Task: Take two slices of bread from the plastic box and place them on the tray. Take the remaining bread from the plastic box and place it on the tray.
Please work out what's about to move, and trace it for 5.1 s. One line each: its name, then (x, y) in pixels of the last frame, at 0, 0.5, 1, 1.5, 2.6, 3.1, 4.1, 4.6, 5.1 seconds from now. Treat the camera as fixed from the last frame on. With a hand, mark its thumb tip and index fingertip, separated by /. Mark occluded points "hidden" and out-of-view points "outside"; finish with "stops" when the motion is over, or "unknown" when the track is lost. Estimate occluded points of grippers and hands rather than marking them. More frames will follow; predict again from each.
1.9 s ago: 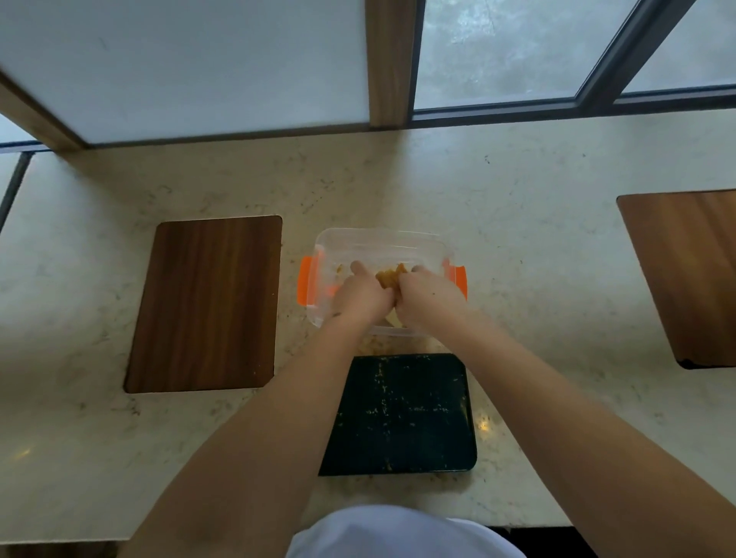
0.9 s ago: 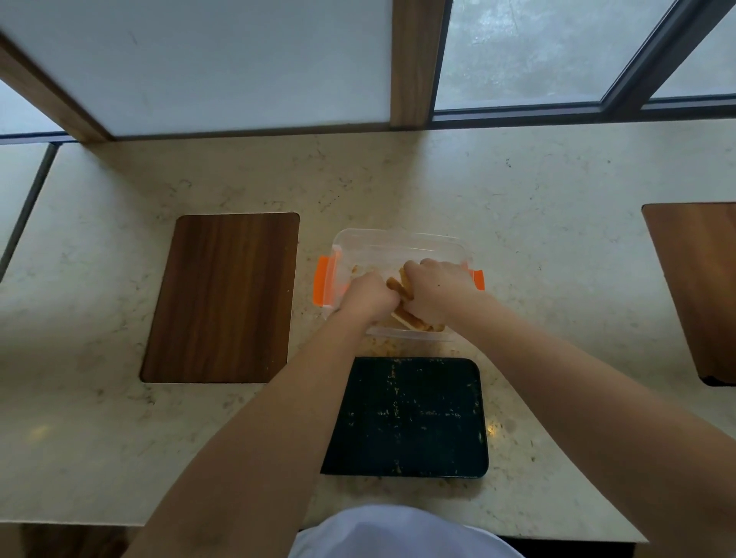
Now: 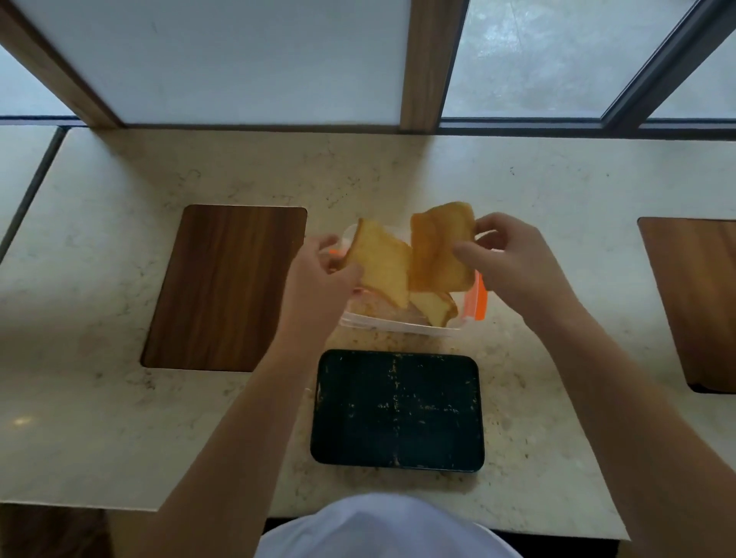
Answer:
browned bread heel slice: (442, 247) (390, 407) (361, 396) (358, 393) (356, 385) stops
pale bread slice: (378, 261) (308, 425) (288, 432) (297, 431) (334, 431) (344, 442) (348, 443) (361, 456) (361, 456)
left hand: (360, 263)/(341, 233) (296, 431)/(295, 416) (286, 430)/(285, 412) (296, 428)/(296, 412) (322, 441)/(313, 410) (319, 424)/(322, 420) (322, 423)/(322, 420) (412, 263)/(410, 267) (425, 275)/(425, 287)
right hand: (458, 241)/(459, 236) (395, 393)/(398, 384) (364, 386)/(359, 359) (371, 427)/(380, 369) (371, 410)/(370, 397) (378, 435)/(379, 425) (375, 432)/(376, 418) (426, 280)/(436, 253) (424, 287)/(430, 293)

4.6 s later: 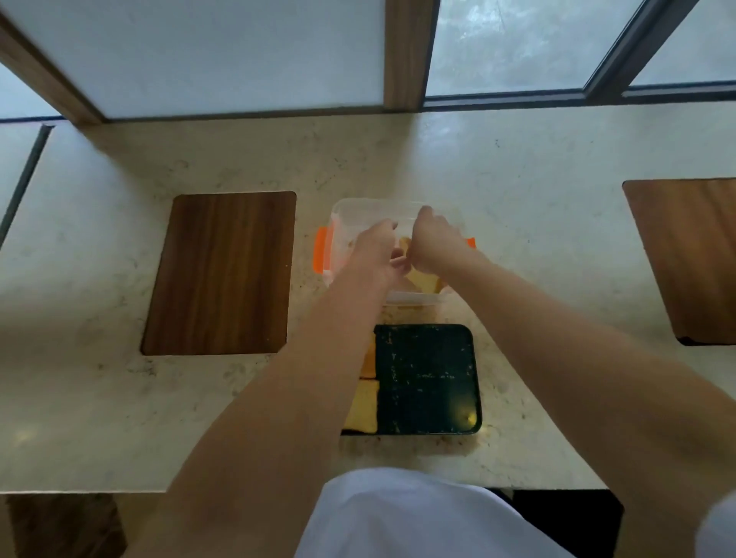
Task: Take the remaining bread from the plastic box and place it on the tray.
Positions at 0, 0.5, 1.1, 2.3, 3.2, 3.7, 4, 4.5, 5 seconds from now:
pale bread slice: hidden hidden (425, 273) (433, 360) (441, 349) stops
pale bread slice: (422, 274) (420, 276) (408, 270) (405, 393) (403, 371) (433, 375) (442, 397) (443, 403) (442, 406)
left hand: (400, 231)/(399, 237) (414, 243)/(414, 254) (413, 254)/(422, 263) (419, 381)/(407, 375) (411, 351)/(393, 337) (412, 355)/(404, 369) (433, 403)/(415, 398) (434, 415)/(421, 406) (431, 404)/(418, 384)
right hand: (415, 249)/(424, 222) (415, 257)/(420, 261) (420, 273)/(413, 257) (441, 387)/(426, 337) (431, 392)/(424, 361) (459, 372)/(459, 367) (470, 391)/(469, 384) (469, 394)/(478, 383) (464, 397)/(467, 385)

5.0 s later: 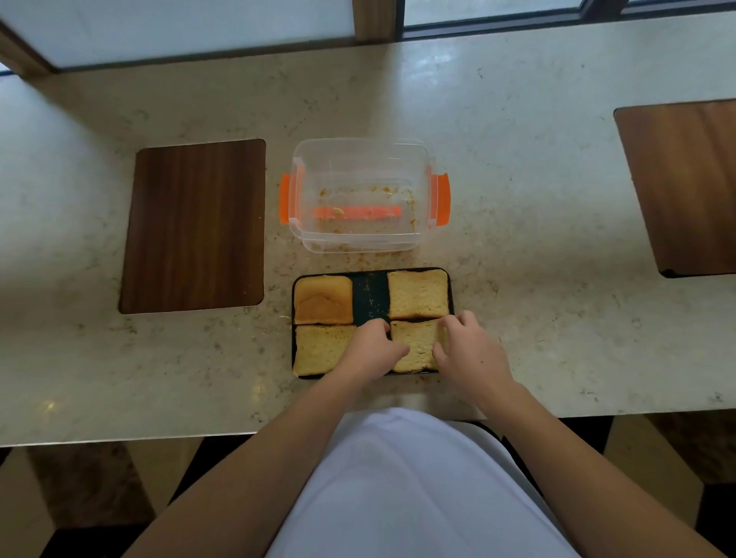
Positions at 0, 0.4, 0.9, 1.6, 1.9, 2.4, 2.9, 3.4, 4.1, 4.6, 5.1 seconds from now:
browned bread heel slice: (323, 300) (323, 300) (316, 300) (320, 298) (338, 299) (339, 299) (339, 299) (339, 299) (338, 298) (341, 297) (330, 299)
pale bread slice: (322, 350) (322, 350) (322, 350) (322, 350) (322, 350) (317, 351) (341, 349) (342, 349) (342, 349) (342, 349) (334, 350)
left hand: (406, 345)/(394, 328) (311, 305)/(301, 297) (303, 307)/(304, 321) (315, 304)/(316, 298) (328, 299)/(328, 293) (290, 318)/(297, 349) (320, 318)/(319, 343) (317, 299)/(320, 297) (323, 304)/(321, 299) (332, 297)/(321, 295) (320, 295)/(313, 299)
right hand: (439, 337)/(443, 326) (374, 319)/(382, 300) (340, 314)/(352, 295) (338, 308)/(355, 297) (360, 305)/(370, 296) (347, 350)/(359, 336) (365, 347)/(375, 335) (362, 302)/(371, 293) (353, 314)/(373, 297) (350, 314)/(370, 296) (340, 315)/(360, 299)

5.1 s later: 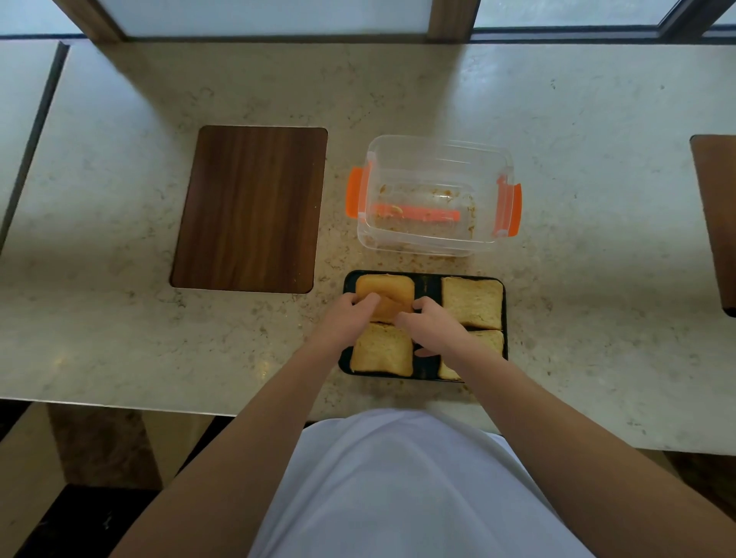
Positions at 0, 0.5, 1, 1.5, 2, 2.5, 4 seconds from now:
pale bread slice: (473, 303) (471, 301) (468, 302) (453, 302) stops
pale bread slice: (471, 356) (471, 356) (471, 356) (471, 356) (472, 355) (454, 352) (469, 363)
left hand: (377, 293)/(365, 296) (459, 307)/(443, 285) (462, 304)/(442, 295) (445, 304)/(439, 300) (459, 345)/(441, 329) (440, 334)/(419, 324) (433, 314)/(424, 312)
right hand: (396, 316)/(413, 301) (476, 309)/(490, 292) (484, 311)/(498, 299) (473, 311)/(485, 301) (495, 348)/(503, 336) (475, 343)/(483, 331) (465, 309)/(477, 287)

